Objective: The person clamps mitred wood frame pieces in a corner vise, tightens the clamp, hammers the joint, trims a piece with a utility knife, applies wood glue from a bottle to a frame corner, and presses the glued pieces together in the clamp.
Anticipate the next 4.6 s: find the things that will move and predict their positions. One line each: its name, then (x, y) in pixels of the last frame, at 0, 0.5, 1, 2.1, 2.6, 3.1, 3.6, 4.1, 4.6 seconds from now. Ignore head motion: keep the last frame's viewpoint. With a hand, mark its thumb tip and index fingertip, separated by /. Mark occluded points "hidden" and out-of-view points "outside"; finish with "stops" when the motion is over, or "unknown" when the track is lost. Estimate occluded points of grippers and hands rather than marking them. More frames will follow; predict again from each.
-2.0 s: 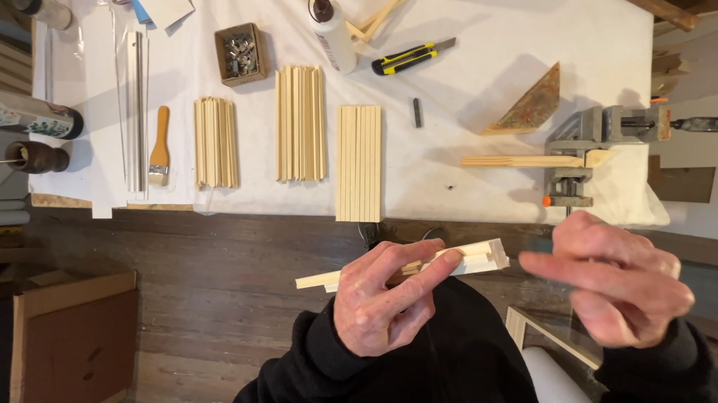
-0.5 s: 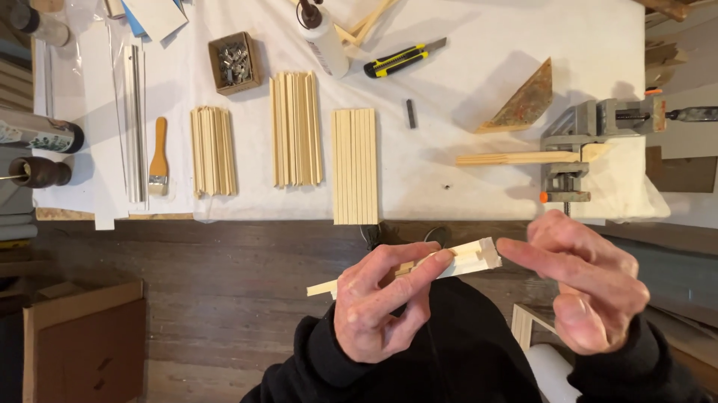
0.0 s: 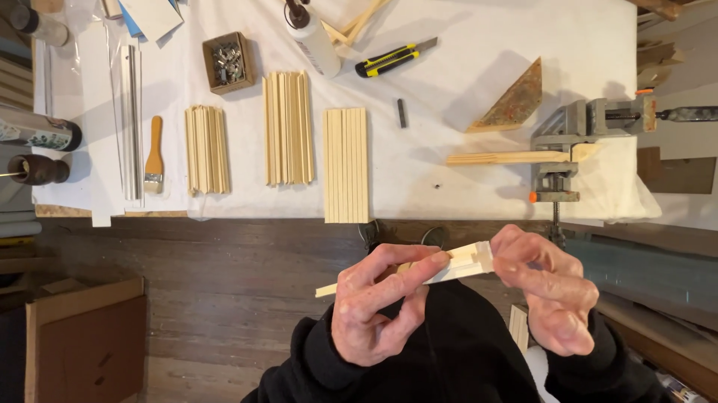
long mitred wood strip: (404, 272) (438, 273) (419, 262) (597, 173) (596, 84) (584, 85) (580, 85) (574, 84) (574, 79)
short mitred wood strip: (420, 279) (441, 282) (427, 271) (568, 210) (507, 168) (496, 169) (501, 169) stops
rusty triangular plate: (515, 103) (515, 103) (515, 103) (515, 103) (515, 103) (515, 103) (515, 103) (511, 107) (561, 115)
left hand: (417, 284)/(439, 255) (449, 284)/(474, 257) (433, 272)/(456, 246) (606, 213)/(632, 201) (522, 163)/(543, 140) (514, 156)/(518, 148) (531, 158)/(526, 151) (503, 108)/(501, 89) (552, 117)/(555, 92)
right hand: (565, 317)/(509, 267) (590, 283)/(511, 239) (591, 318)/(532, 241) (588, 174)/(559, 140) (593, 76)/(606, 47) (581, 74)/(597, 44) (573, 79)/(592, 42) (577, 83)/(591, 51) (577, 85)/(592, 51)

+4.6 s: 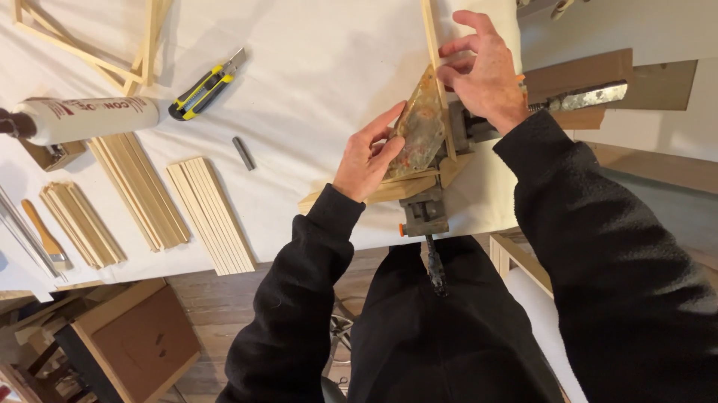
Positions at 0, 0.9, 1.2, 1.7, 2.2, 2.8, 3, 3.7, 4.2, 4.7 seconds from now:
long mitred wood strip: (436, 67) (435, 63) (433, 66) (404, 84) stops
short mitred wood strip: (393, 182) (393, 182) (393, 182) (374, 182) (368, 185) (364, 178) stops
rusty triangular plate: (418, 129) (421, 129) (418, 130) (405, 157) (400, 162) (393, 159) (389, 158) (399, 134) stops
thick wooden spacer block: (393, 191) (393, 191) (393, 191) (382, 194) (378, 196) (374, 195) (380, 193) stops
black vise screw handle: (435, 272) (435, 272) (435, 272) (435, 272) (435, 272) (435, 272) (435, 272) (412, 272) (418, 274) (415, 278)
left hand: (402, 140)/(404, 103) (402, 142)/(405, 106) (402, 143)/(399, 108) (348, 209)/(358, 178) (346, 211)/(354, 180) (340, 211)/(344, 201) (353, 212)/(369, 197) (385, 201)/(396, 189) (386, 204)/(392, 191) (385, 204)/(392, 193)
right hand: (443, 74)/(457, 16) (442, 63)/(455, 13) (446, 70)/(453, 19) (433, 183)/(376, 138) (423, 185)/(374, 138) (415, 173)/(377, 127) (412, 170)/(376, 123) (398, 275)/(421, 255) (428, 267)/(408, 261) (420, 284)/(420, 269)

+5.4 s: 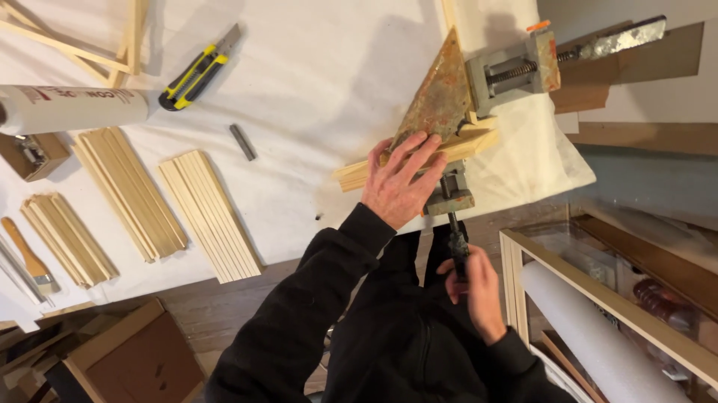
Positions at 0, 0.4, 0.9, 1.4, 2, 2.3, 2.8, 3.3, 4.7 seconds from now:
long mitred wood strip: (452, 22) (452, 22) (452, 22) (469, 6) (464, 7) (455, 21) stops
rusty triangular plate: (439, 98) (441, 95) (466, 96) (455, 84) (454, 83) (448, 81) stops
left hand: (431, 174)/(441, 156) (435, 172)/(444, 154) (480, 168)/(490, 132) (487, 155)/(492, 106) (484, 151)/(491, 108) (483, 154)/(487, 107) (481, 152)/(484, 109) stops
right hand: (476, 250)/(446, 250) (477, 255)/(448, 249) (537, 56)/(545, 29) outside outside outside (646, 31)/(634, 20) (645, 32)/(631, 26) (598, 47)/(602, 33)

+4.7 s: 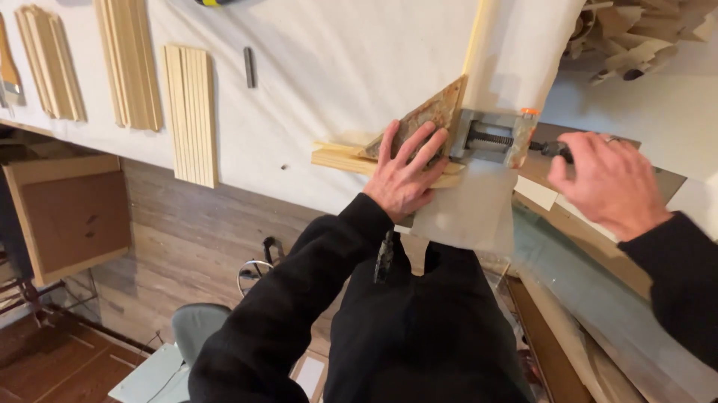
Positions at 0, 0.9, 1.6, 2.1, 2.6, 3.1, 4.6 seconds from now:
short mitred wood strip: (361, 153) (361, 153) (361, 153) (361, 153) (387, 167) stops
black vise screw handle: (385, 259) (385, 259) (388, 254) (382, 241) (385, 256) (388, 267) (406, 277)
black vise screw handle: (574, 152) (565, 159) (552, 142) (552, 142) hidden hidden hidden
left hand: (425, 195)/(441, 162) (428, 195)/(439, 164) (415, 189)/(430, 159) (390, 163)/(422, 134) (335, 150)/(347, 146) (337, 151)/(349, 148) (334, 153)/(355, 148)
right hand: (555, 156)/(566, 145) (531, 186)/(566, 139) (378, 250)/(385, 258) (369, 217)/(434, 213) (370, 194)/(433, 175) (395, 272)/(398, 262) (384, 193)/(433, 177)

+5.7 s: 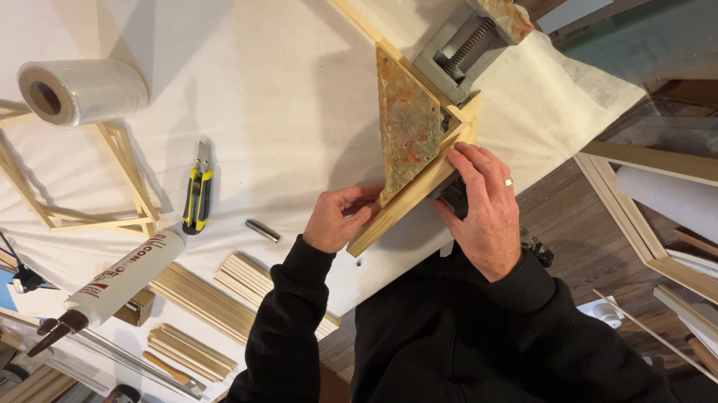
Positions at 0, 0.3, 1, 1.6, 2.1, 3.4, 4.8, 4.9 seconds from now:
right hand: (434, 204)/(453, 150) (433, 202)/(451, 149) (464, 162)/(505, 92) (490, 159)/(509, 105) (489, 132)/(502, 99) (504, 120)/(513, 102) (481, 129)/(484, 112) (472, 123)/(483, 101)

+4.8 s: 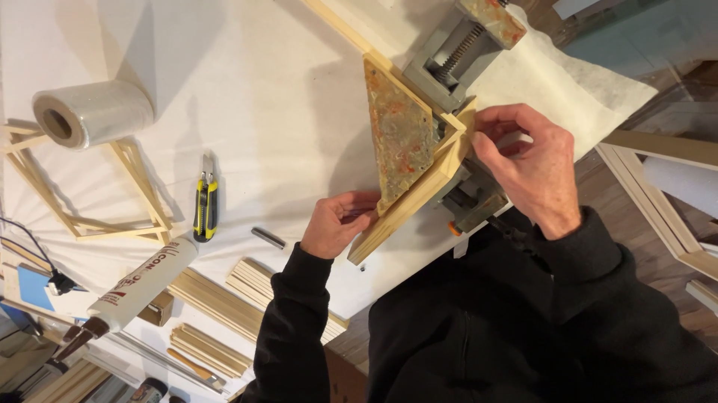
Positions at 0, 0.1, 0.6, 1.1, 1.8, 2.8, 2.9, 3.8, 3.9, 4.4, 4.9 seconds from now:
short mitred wood strip: (416, 179) (417, 178) (413, 182) (402, 192) (395, 199) (403, 198) (402, 197) (425, 177) hidden hidden hidden
black vise screw handle: (514, 233) (514, 233) (514, 233) (514, 233) (520, 262) (506, 264) (505, 263) (500, 267) (499, 268) (500, 271) (495, 270)
left hand: (370, 216)/(378, 194) (370, 216)/(378, 195) (370, 217)/(377, 197) (368, 225)/(373, 206) (361, 231)/(365, 212) (358, 230)/(365, 209) (357, 230)/(365, 210) (439, 231)/(422, 191) (464, 220)/(433, 168) (474, 209)/(441, 166) (439, 161)/(456, 119)
right hand: (477, 137)/(481, 119) (468, 131)/(479, 108) (479, 143)/(489, 117) (501, 186)/(508, 136) (527, 280)/(540, 258) (513, 277)/(514, 256) (523, 270)/(514, 257) (512, 267)/(500, 279) (512, 269)/(503, 283) (514, 274)/(498, 273) (509, 277)/(499, 282)

